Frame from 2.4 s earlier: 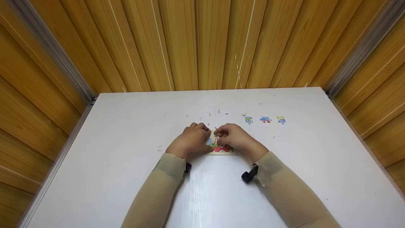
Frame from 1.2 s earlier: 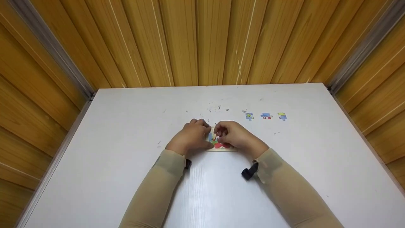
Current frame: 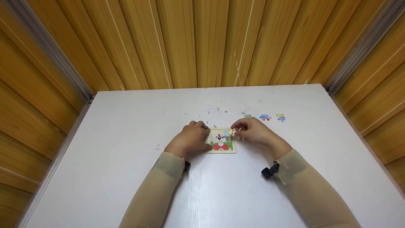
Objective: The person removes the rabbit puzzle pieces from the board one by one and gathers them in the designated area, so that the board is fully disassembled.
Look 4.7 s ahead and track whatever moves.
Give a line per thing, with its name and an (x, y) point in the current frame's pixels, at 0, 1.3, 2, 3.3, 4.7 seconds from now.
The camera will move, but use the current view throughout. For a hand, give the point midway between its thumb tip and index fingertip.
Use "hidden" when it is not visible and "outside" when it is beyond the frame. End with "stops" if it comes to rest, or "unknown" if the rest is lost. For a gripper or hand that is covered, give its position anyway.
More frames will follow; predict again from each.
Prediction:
pale blue puzzle piece with yellow stripe: (229, 132) (252, 130) stops
right hand: (237, 134) (258, 131) (245, 125) (222, 141) (222, 141)

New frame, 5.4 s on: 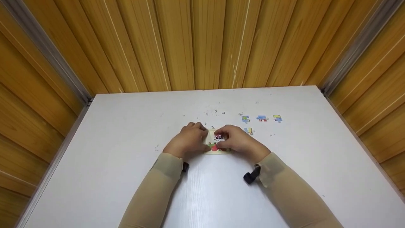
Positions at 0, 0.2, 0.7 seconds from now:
rabbit face puzzle piece: (218, 137) (219, 135) (231, 120)
right hand: (218, 142) (219, 139) (233, 125)

